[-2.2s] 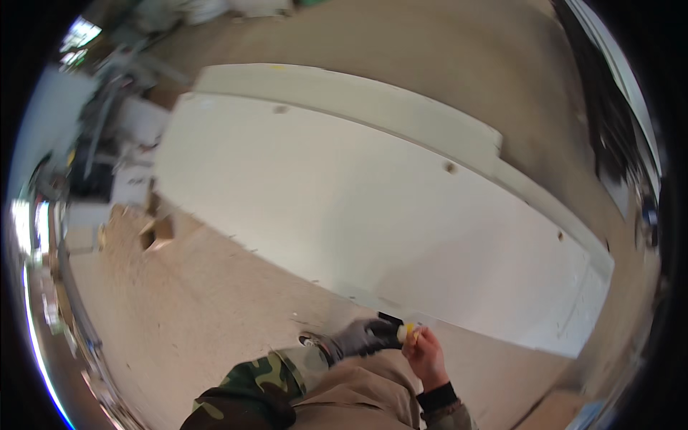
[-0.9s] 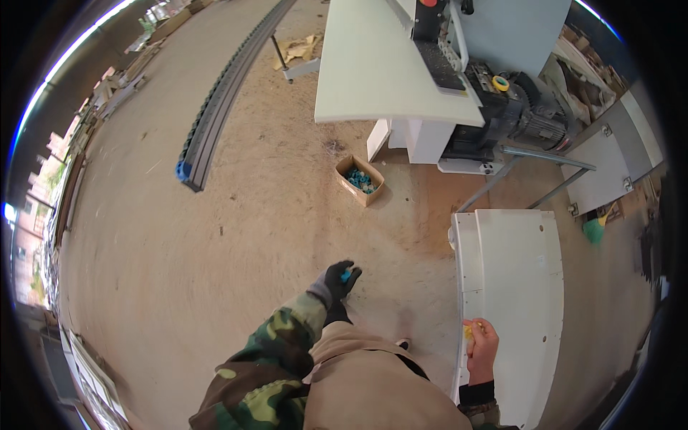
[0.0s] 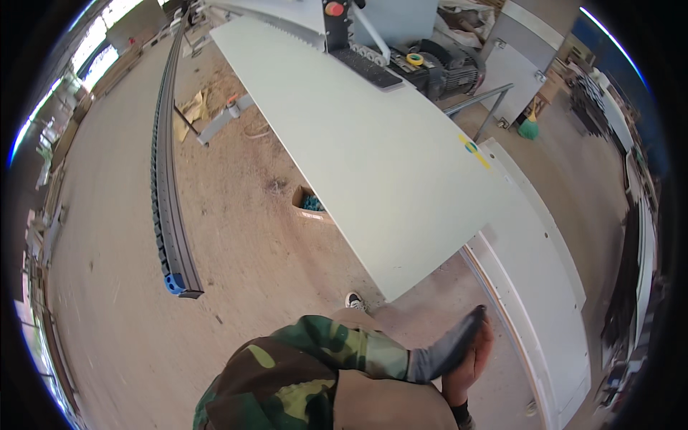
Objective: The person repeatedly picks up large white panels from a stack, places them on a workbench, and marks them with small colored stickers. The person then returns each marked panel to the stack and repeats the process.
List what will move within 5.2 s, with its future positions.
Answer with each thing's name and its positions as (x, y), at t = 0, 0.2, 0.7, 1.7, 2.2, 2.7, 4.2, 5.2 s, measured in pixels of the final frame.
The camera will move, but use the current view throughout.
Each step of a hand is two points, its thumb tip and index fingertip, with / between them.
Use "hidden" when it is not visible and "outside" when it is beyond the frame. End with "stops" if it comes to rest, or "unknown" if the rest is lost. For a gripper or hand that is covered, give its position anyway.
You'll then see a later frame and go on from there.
long white panel: (360, 156) (360, 156) (360, 156) (380, 157) (458, 247) (452, 238) (477, 374) hidden
left hand: (477, 346)/(480, 326) (496, 406)/(521, 362) (281, 187)/(278, 181) (290, 109)/(303, 113) (336, 145)/(355, 147) (377, 202)/(393, 201) outside/(455, 429) unknown
right hand: (474, 341)/(485, 320) (511, 382)/(529, 338) (473, 151)/(466, 147) (510, 193)/(513, 199) (535, 232)/(532, 235) (530, 220)/(529, 237) (559, 405)/(551, 417) unknown

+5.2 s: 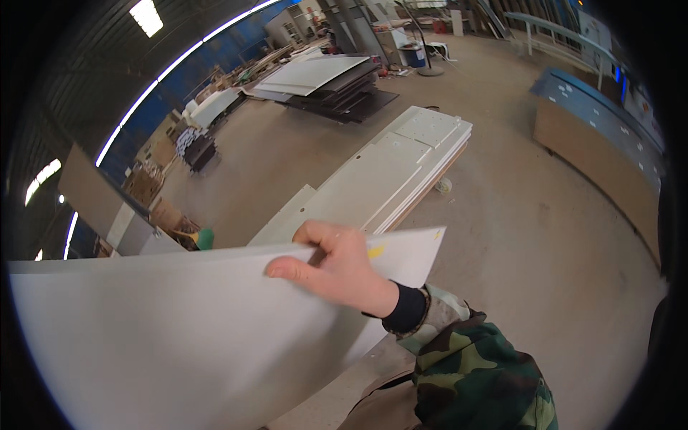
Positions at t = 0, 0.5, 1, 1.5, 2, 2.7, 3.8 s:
long white panel: (183, 339) (152, 226) (265, 145) (315, 187) (323, 235) (289, 270) (301, 307)
left hand: (145, 353)/(161, 347) (77, 225)/(86, 227) (207, 159)/(205, 165) (259, 190)/(258, 189) (277, 222)/(275, 222) (256, 266)/(249, 260) (258, 319)/(262, 324)
right hand: (269, 268)/(303, 256) (264, 312)/(268, 315) (291, 246)/(294, 259) (295, 269)/(299, 282) (282, 296)/(285, 310) (282, 315)/(283, 318) (342, 251)/(350, 260)

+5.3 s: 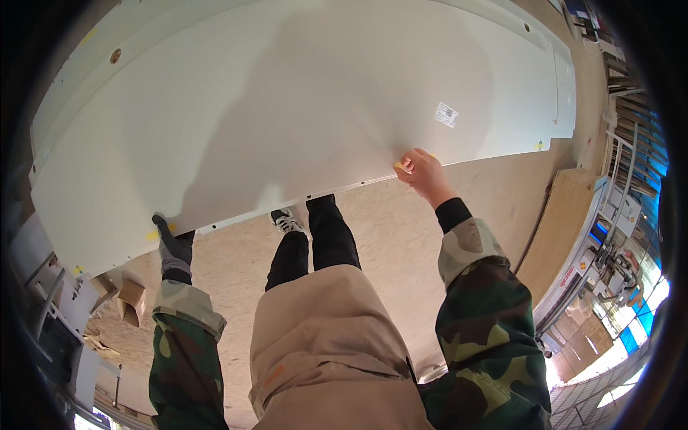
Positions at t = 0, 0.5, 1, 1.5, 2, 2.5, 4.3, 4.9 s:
long white panel: (285, 118) (280, 124) (415, 112) stops
yellow tape strip with white plug: (400, 166) (403, 164) (421, 163) (415, 162) (373, 159) (347, 282) hidden hidden
left hand: (153, 215)/(170, 206) (154, 219)/(170, 209) (168, 236)/(185, 232) (219, 291)/(231, 288) (246, 321)/(254, 304) (281, 399)/(272, 379) outside outside
right hand: (401, 168)/(408, 163) (401, 167)/(406, 166) (425, 169)/(425, 169) (417, 174)/(414, 177) (386, 173)/(385, 181) (335, 372)/(337, 373) outside outside

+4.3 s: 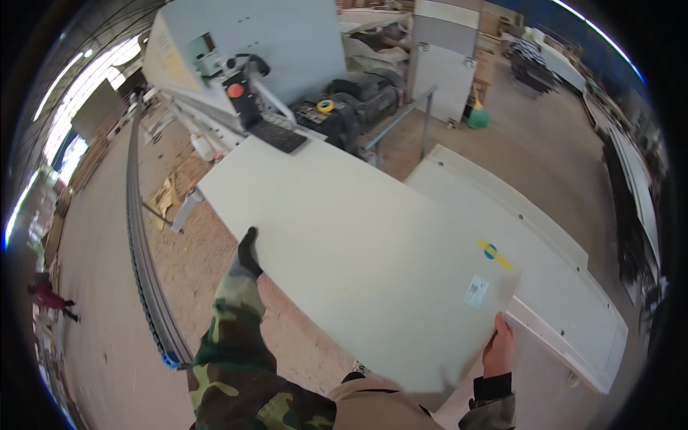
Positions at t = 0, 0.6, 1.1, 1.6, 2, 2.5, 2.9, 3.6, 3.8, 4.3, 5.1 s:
short white panel: (360, 253) (527, 361) (603, 393) hidden hidden hidden (632, 355) (612, 348) (613, 346) (617, 328) (617, 328)
yellow tape strip: (495, 254) (495, 254) (495, 254) (495, 254) (495, 254) (495, 254) (495, 254) (495, 254) (495, 254) (618, 329) (613, 329)
blue plastic plug: (490, 252) (490, 252) (490, 252) (490, 252) (490, 252) (490, 252) (490, 252) (490, 252) (490, 252) (490, 252) (601, 315)
left hand: (258, 227)/(274, 224) (405, 342)/(420, 341) (563, 364)/(560, 373) (616, 366)/(612, 371) (616, 379)/(612, 383) (624, 369)/(621, 373) (619, 369)/(616, 373) (602, 360)/(600, 372) (606, 357)/(603, 369) (613, 329)/(615, 323) (607, 332)/(612, 324)
right hand: (502, 316)/(492, 310) (561, 418)/(551, 424) unknown

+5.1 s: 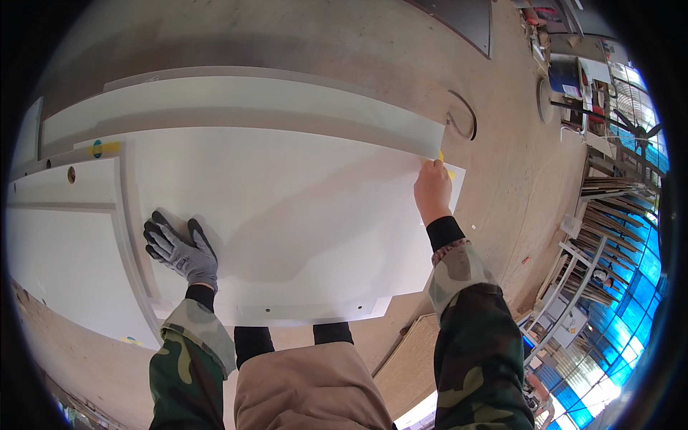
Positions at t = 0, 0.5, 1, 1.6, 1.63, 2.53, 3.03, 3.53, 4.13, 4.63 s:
yellow tape strip: (443, 163) (436, 160) (361, 201) hidden hidden hidden hidden hidden hidden hidden
blue plastic plug: (485, 177) (434, 156) hidden hidden hidden hidden hidden hidden (240, 360) (184, 397)
yellow tape strip: (104, 148) (104, 148) (104, 148) (207, 120) (200, 121) (216, 113) (179, 125) (124, 138) (78, 383) hidden
blue plastic plug: (98, 148) (98, 148) (98, 148) hidden hidden hidden (200, 120) (146, 128) (138, 377) outside
left hand: (194, 227)/(159, 222) (177, 218)/(146, 216) (340, 220)/(337, 198) (236, 222)/(224, 205) (238, 222)/(225, 205) (241, 222)/(227, 205) (243, 222)/(229, 205) (231, 214)/(220, 201) (197, 378)/(201, 363) (164, 414)/(166, 405)
right hand: (423, 172)/(425, 172) (443, 156)/(440, 154) (364, 216)/(361, 217) (284, 114)/(295, 106) (286, 114)/(296, 106) (289, 112)/(297, 109) (300, 104)/(306, 105) (276, 87)/(276, 95) (219, 361)/(225, 377) (176, 415)/(175, 413)

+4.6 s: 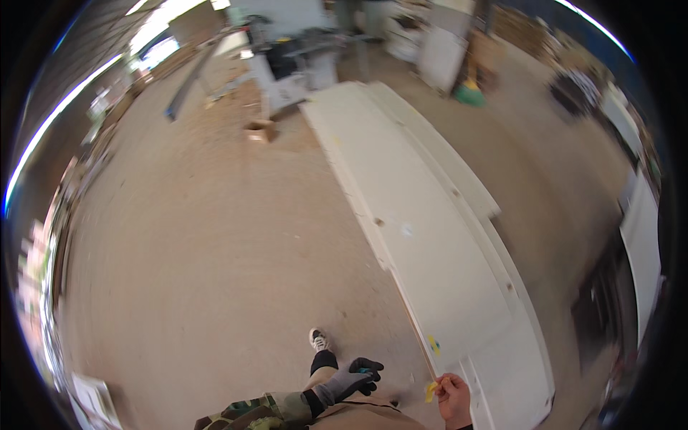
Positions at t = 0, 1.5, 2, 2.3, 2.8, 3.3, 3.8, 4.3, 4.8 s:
long white panel: hidden (209, 53) (209, 53) (209, 53) (204, 58) (198, 61) (202, 63) (229, 63) (230, 62)
blue plastic plug: (365, 372) (202, 131) (225, 117) hidden hidden hidden hidden hidden hidden
yellow tape strip: (432, 390) (205, 124) hidden hidden hidden hidden hidden hidden hidden
blue plastic plug: (365, 372) (199, 126) (223, 114) hidden hidden hidden hidden hidden hidden
left hand: (370, 374)/(376, 368) (201, 128)/(205, 128) (223, 112)/(228, 115) (217, 93)/(224, 100) (209, 77)/(215, 78) (205, 83)/(211, 86) (207, 83)/(213, 86) (218, 65)/(227, 68) (217, 71)/(226, 76)
right hand: (441, 378)/(440, 376) (212, 134)/(209, 134) (216, 123)/(219, 126) (223, 119)/(224, 122) (212, 122)/(215, 123) (223, 164)/(229, 167) (237, 139)/(238, 143) (262, 67)/(265, 66) (278, 60)/(282, 68)

